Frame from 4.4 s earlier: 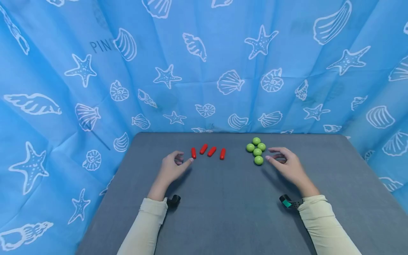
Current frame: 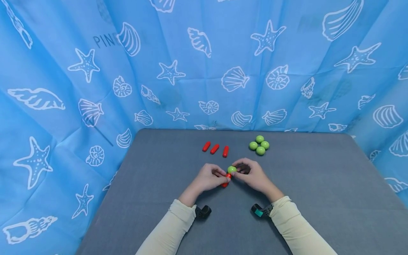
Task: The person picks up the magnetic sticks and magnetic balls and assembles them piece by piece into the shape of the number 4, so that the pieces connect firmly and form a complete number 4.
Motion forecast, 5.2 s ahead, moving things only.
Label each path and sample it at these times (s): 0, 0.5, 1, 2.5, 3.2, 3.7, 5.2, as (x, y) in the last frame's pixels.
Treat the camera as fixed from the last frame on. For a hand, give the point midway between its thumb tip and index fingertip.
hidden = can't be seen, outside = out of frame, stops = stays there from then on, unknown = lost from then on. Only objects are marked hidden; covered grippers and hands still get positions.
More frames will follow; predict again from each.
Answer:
green magnetic ball: (232, 171) (230, 171) (227, 169) (225, 168) stops
green magnetic ball: (261, 151) (261, 151) (261, 151) (264, 154) (249, 164) (232, 184) (223, 189)
right hand: (237, 169) (235, 170) (248, 157) (268, 153) (253, 163) (236, 183) (228, 189)

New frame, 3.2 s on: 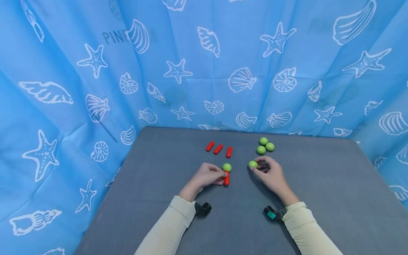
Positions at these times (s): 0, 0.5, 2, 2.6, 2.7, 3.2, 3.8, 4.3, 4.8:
red magnetic stick: (229, 152) (229, 152) (229, 152) (229, 152) (229, 152) (229, 152) (229, 153) (230, 157) (236, 161)
green magnetic ball: (253, 165) (236, 184) (227, 190) stops
right hand: (257, 164) (240, 184) (231, 189) (237, 175) (237, 170) (234, 153) (232, 154) (234, 157) (240, 162)

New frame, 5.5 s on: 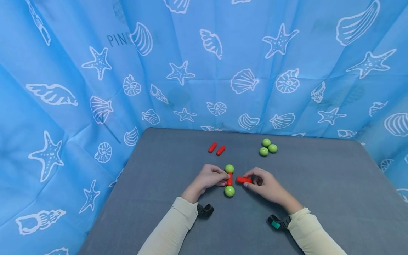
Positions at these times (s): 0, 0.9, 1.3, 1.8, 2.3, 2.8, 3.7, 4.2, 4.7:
red magnetic stick: (244, 180) (243, 189) stops
left hand: (232, 176) (233, 176) (233, 180) (233, 189) stops
right hand: (248, 181) (247, 190) (247, 191) (247, 190) (247, 190) (251, 183) (266, 151) stops

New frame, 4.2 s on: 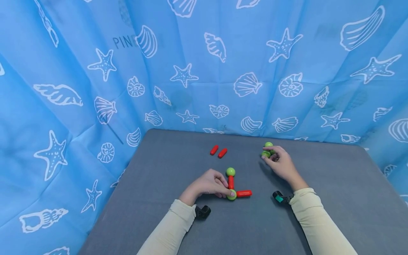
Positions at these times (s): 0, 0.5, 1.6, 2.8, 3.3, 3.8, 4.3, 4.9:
green magnetic ball: (266, 154) (266, 155) (262, 167) (259, 188) (256, 191) (256, 191) stops
right hand: (268, 153) (266, 155) (263, 167) (260, 187) (257, 191) (257, 189) (258, 188) (259, 183)

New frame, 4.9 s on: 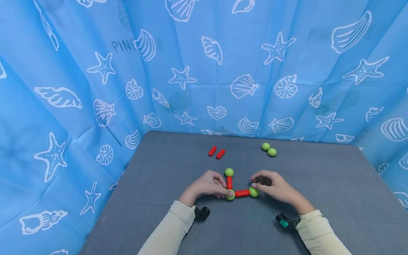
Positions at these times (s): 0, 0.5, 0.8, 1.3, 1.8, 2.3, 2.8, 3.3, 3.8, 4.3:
red magnetic stick: (221, 154) (221, 154) (221, 154) (221, 154) (221, 154) (220, 153) (221, 154) (221, 155) (230, 154) (243, 161)
right hand: (256, 183) (254, 173) (251, 167) (243, 158) (234, 151) (225, 152) (225, 155) (225, 155) (234, 155) (247, 160)

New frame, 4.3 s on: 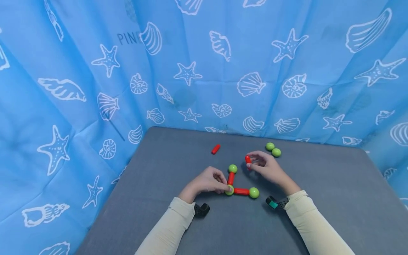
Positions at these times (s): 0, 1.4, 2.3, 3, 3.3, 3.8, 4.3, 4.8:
red magnetic stick: (248, 161) (255, 178) stops
right hand: (252, 160) (259, 176) (260, 175) (261, 176) (260, 176) (268, 165) (280, 151) (280, 153)

